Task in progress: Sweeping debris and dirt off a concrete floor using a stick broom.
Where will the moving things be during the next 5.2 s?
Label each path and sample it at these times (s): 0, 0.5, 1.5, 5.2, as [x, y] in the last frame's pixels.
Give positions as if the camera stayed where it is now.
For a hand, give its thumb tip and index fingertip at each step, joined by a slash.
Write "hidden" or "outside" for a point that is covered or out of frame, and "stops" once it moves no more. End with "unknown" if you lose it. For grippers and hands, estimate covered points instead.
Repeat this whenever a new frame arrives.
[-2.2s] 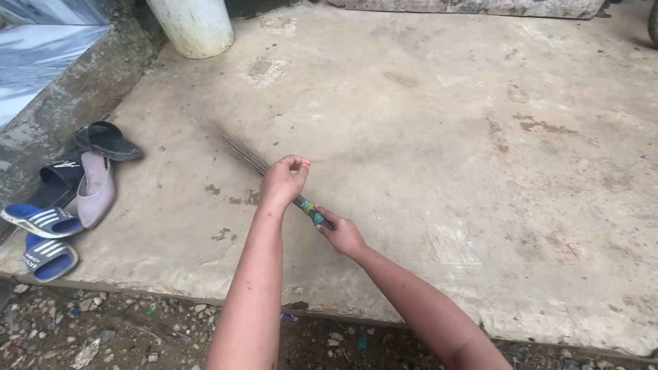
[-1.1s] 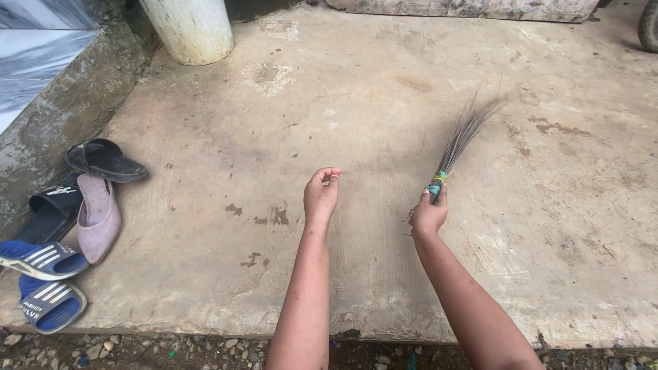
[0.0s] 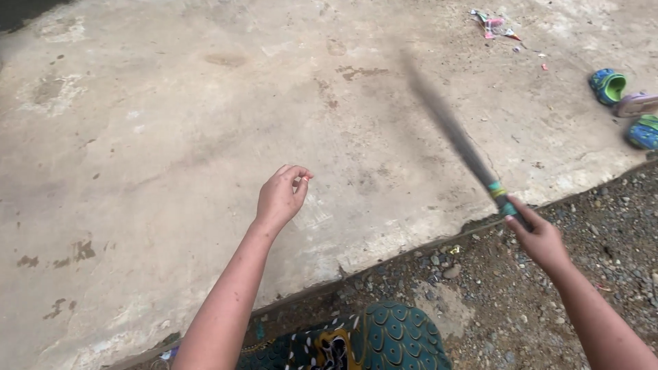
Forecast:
stick broom with green and yellow binding: [471, 157] [509, 156] [389, 82] [75, 47]
left hand: [304, 180]/[311, 181] [502, 345]/[513, 341] [206, 312]/[202, 321] unknown
right hand: [508, 226]/[510, 199] [558, 232]/[558, 205] [430, 128]/[423, 108] [107, 89]/[114, 76]

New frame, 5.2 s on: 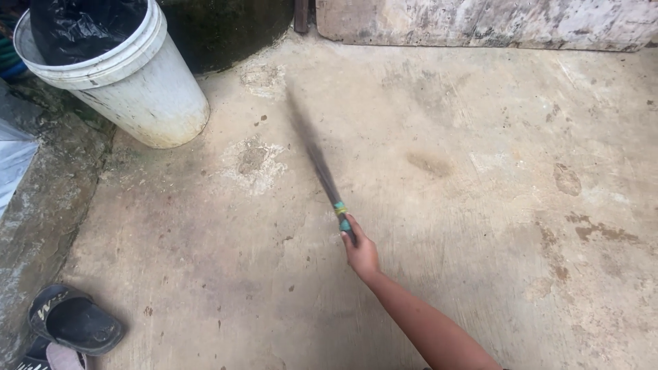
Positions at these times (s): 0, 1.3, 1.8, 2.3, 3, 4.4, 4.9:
stick broom with green and yellow binding: [324, 175] [609, 202] [583, 200] [605, 210] outside outside outside
right hand: [346, 234]/[350, 213] [589, 250]/[601, 236] [593, 268]/[596, 250] [620, 293]/[629, 273] outside outside outside

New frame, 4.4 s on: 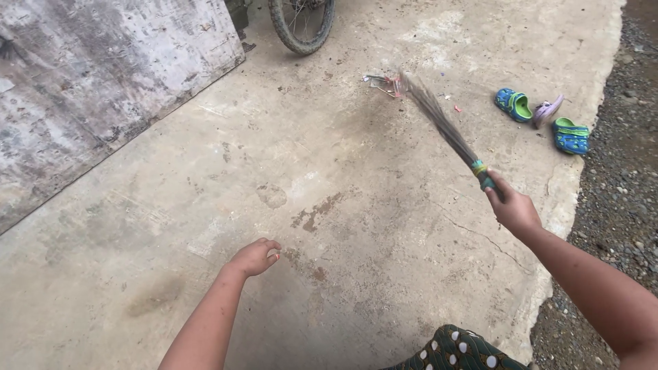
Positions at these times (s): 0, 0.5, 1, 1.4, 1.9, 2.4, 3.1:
stick broom with green and yellow binding: [453, 138] [521, 230] [431, 216] [521, 253] [485, 198] [465, 195] [391, 127]
clump of pink and teal plastic wrappers: [393, 85] [405, 79] stops
left hand: [277, 256]/[279, 250] [326, 233]/[330, 229] [339, 237]/[345, 233] [338, 236]/[344, 232] [328, 238]/[334, 235] [323, 237]/[326, 235] [389, 175]/[379, 172]
right hand: [482, 196]/[484, 175] [516, 284]/[530, 271] [412, 269]/[428, 258] [459, 281]/[483, 280] [450, 253]/[469, 240] [457, 246]/[468, 233] [383, 182]/[400, 164]

